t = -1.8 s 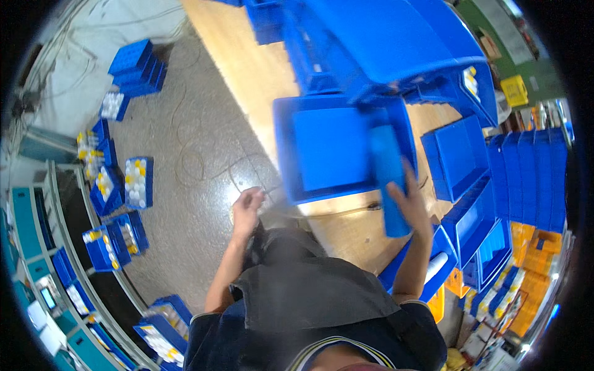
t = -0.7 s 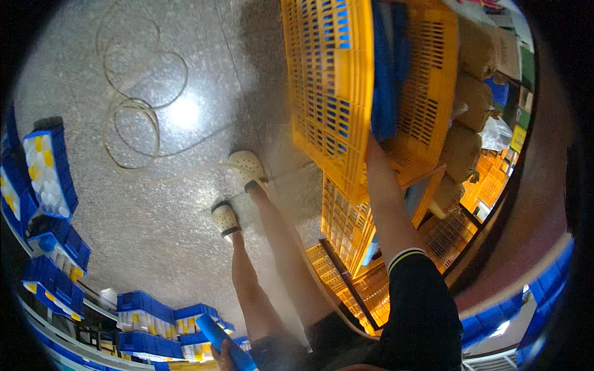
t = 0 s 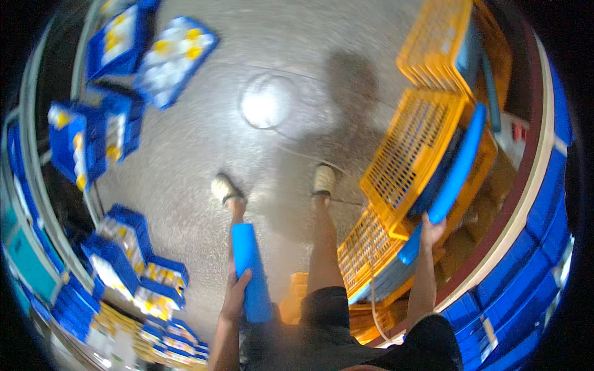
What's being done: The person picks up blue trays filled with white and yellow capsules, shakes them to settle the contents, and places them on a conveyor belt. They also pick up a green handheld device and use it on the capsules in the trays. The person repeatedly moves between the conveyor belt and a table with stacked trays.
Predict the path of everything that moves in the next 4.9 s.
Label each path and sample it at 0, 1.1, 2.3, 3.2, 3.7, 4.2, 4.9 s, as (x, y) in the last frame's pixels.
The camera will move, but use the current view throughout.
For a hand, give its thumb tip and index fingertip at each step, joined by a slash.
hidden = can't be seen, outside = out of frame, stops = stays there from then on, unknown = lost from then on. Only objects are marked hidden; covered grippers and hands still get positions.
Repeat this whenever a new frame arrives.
short blue stack of cups: (251, 273) (70, 141) hidden (79, 126) stops
long blue stack of cups: (452, 185) (75, 52) (45, 177) (60, 201) (67, 178) (59, 170) (68, 190)
short blue stack of cups: hidden hidden hidden (76, 128) (84, 117) stops
left hand: (248, 272)/(247, 261) (72, 129)/(80, 125) (38, 172)/(48, 161) (53, 194)/(65, 185) (61, 184)/(76, 177) (55, 170)/(68, 168) (64, 187)/(81, 179)
right hand: (426, 212)/(436, 209) (70, 170)/(80, 131) (37, 160)/(40, 136) (77, 127)/(75, 118) (59, 160)/(72, 146) (57, 180)/(57, 155) (77, 117)/(80, 119)

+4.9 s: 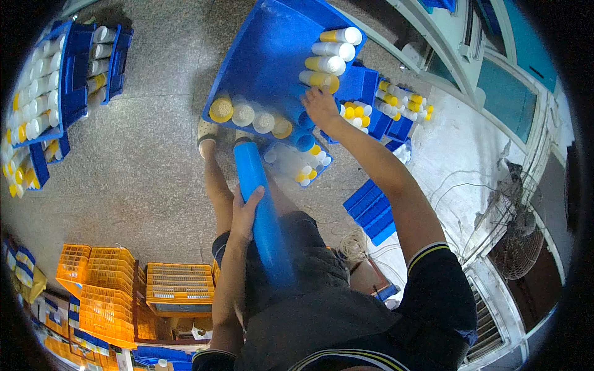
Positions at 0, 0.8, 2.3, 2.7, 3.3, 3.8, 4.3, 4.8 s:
short blue stack of cups: (301, 138) (301, 138) (308, 144) (321, 148) (306, 138) stops
long blue stack of cups: (264, 213) (257, 215) (250, 218) (247, 220) (242, 207) (314, 319) (193, 339) (191, 356)
short blue stack of cups: (303, 96) (314, 99) (320, 100) stops
left hand: (261, 188)/(251, 182) (257, 187)/(248, 182) (247, 188)/(240, 184) (244, 188)/(229, 179) (232, 170)/(218, 160) (243, 180)/(241, 175) (210, 171)/(202, 165) (123, 199)/(119, 196)
right hand: (311, 109)/(304, 99) (332, 106)/(331, 91) (324, 146)/(318, 134) (344, 150)/(339, 138) (297, 191)/(298, 176) (260, 299)/(281, 288) (192, 327)/(184, 323) (190, 319)/(188, 319)

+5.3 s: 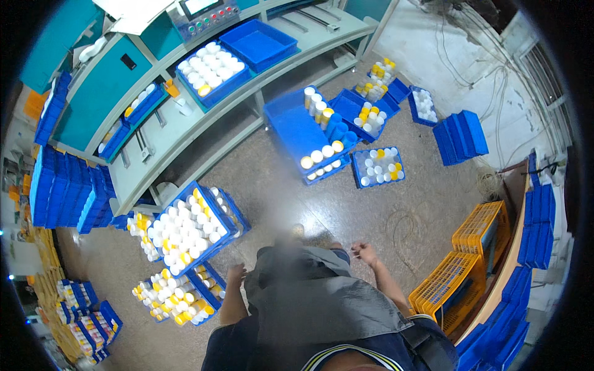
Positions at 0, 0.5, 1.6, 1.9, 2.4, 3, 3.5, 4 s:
bunch of white and yellow cups: (216, 77) (216, 77) (216, 82) (216, 79) (257, 63) (307, 136) (310, 152) (306, 127)
left hand: (243, 263)/(244, 267) (227, 191)/(229, 193) (221, 92)/(212, 84) (214, 93)/(210, 83) (246, 88)/(241, 68) (299, 146)/(298, 133) (305, 163)/(301, 150) (221, 87)/(219, 81)
right hand: (355, 247)/(353, 246) (345, 203)/(345, 204) (227, 81)/(225, 76) (227, 78)/(222, 73) (266, 70)/(261, 59) (318, 138)/(312, 129) (320, 151)/(315, 142) (251, 68)/(249, 61)

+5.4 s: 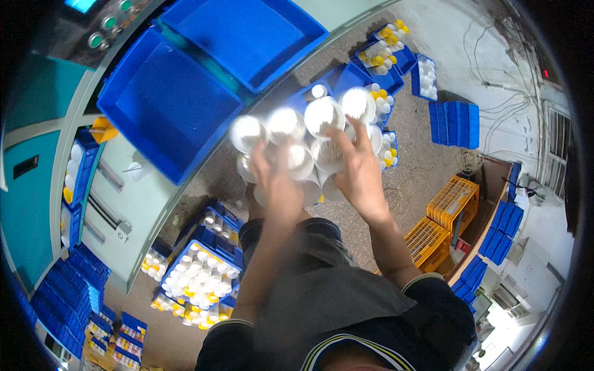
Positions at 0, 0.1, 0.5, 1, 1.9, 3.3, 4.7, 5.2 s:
bunch of white cups: (308, 147) (323, 160) (302, 141) (290, 125) (305, 134) stops
blue plastic tray: (167, 104) (167, 104) (167, 104) (167, 104) (165, 99) (426, 304) (437, 316) (437, 316)
blue plastic tray: (246, 32) (246, 32) (246, 32) (246, 32) (253, 25) (395, 354) (442, 322) (442, 322)
green air blow gun: hidden hidden hidden hidden hidden (421, 344) (409, 328) (451, 316)
left hand: (292, 178)/(289, 142) (306, 180)/(308, 156) (301, 157)/(293, 138) (290, 142)/(283, 123) (184, 141)/(199, 141) (427, 287)/(427, 284) (382, 273)/(377, 273) (370, 248)/(367, 250)
right hand: (339, 165)/(328, 132) (347, 176)/(338, 150) (321, 148)/(314, 132) (308, 129)/(299, 117) (281, 46)/(276, 54) (367, 350)/(367, 347) (400, 322)/(399, 320) (444, 313)/(441, 307)

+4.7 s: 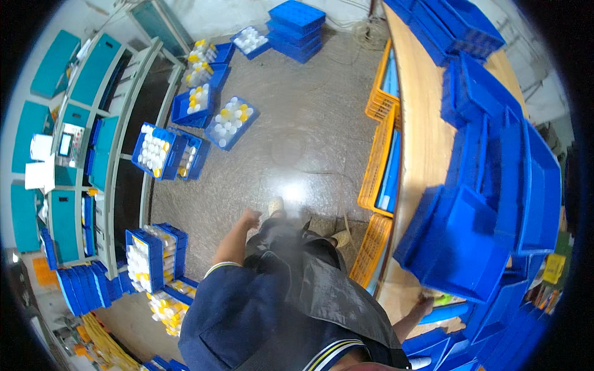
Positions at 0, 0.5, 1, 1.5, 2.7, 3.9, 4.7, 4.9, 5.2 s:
green air blow gun: (440, 300) (354, 186) (253, 116) (248, 122) (256, 83) (218, 102) (240, 113) (251, 99) (262, 77)
blue tray of empty white and yellow cups: (231, 122) (231, 122) (231, 122) (229, 122) (218, 100) (211, 107) (208, 107) (207, 107) (203, 108)
left hand: (260, 211)/(260, 215) (228, 190)/(229, 194) (203, 188)/(205, 192) (215, 147)/(215, 150) (205, 146)/(204, 153) (206, 140)/(196, 146) (202, 143)/(202, 152) (200, 149)/(201, 157) (197, 155)/(199, 158)
right hand: (435, 295)/(433, 291) (389, 206)/(381, 199) (267, 129)/(275, 129) (272, 141)/(279, 139) (263, 93)/(272, 87) (219, 103)/(224, 95) (245, 117)/(252, 110) (252, 101)/(259, 95) (258, 77)/(268, 74)

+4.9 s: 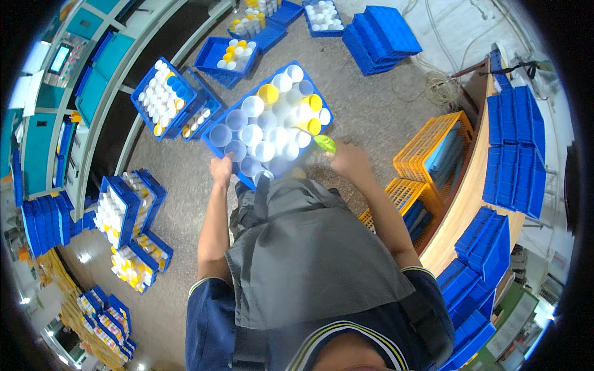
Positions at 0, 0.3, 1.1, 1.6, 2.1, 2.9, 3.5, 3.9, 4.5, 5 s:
green air blow gun: (326, 144) (346, 115) (323, 140) (309, 155) (289, 164) (336, 111) (313, 133) (290, 160) (272, 150) (330, 92)
blue tray of empty white and yellow cups: (269, 124) (264, 122) (255, 118) (252, 119) (245, 126) (251, 117) (257, 121) (254, 128) (250, 126) (258, 123)
left hand: (231, 154)/(227, 160) (224, 159)/(224, 160) (215, 157)/(217, 158) (218, 149)/(218, 153) (217, 145)/(217, 152) (217, 154)/(218, 155) (222, 150)/(221, 157) (225, 142)/(224, 149) (223, 149)/(221, 156) (224, 156)/(223, 163)
right hand: (329, 154)/(338, 147) (348, 124)/(358, 124) (329, 152)/(336, 148) (312, 166)/(323, 161) (297, 174)/(306, 170) (336, 120)/(347, 117) (317, 141)/(329, 136) (298, 172)/(307, 163) (283, 160)/(292, 152) (331, 103)/(342, 98)

